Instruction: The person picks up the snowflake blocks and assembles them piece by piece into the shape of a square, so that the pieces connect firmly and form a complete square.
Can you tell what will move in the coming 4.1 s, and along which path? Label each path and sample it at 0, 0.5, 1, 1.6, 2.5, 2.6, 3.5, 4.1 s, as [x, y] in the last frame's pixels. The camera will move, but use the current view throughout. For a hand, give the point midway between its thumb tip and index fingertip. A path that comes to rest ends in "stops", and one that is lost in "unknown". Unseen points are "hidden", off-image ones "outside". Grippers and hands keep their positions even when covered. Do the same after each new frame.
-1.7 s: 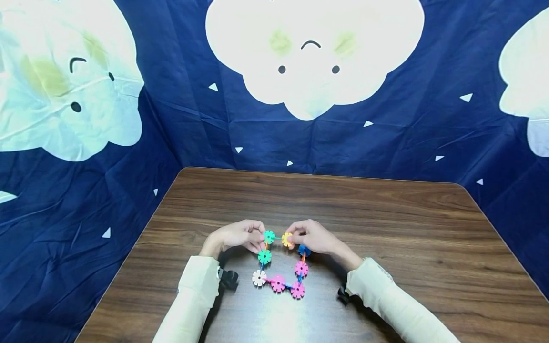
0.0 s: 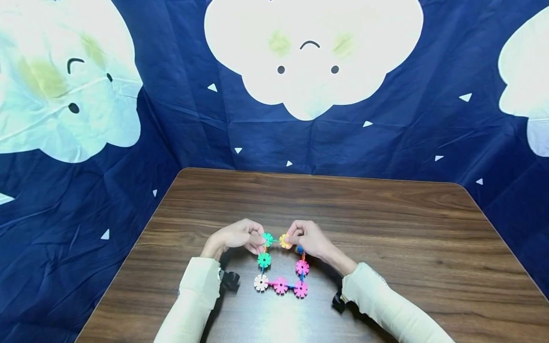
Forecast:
brown snowflake block: hidden hidden [307, 264] [308, 264] [307, 235] [306, 234] stops
right hand: [279, 241] [275, 237] [292, 233] [300, 260] [305, 236] [303, 236] [298, 239] [298, 239]

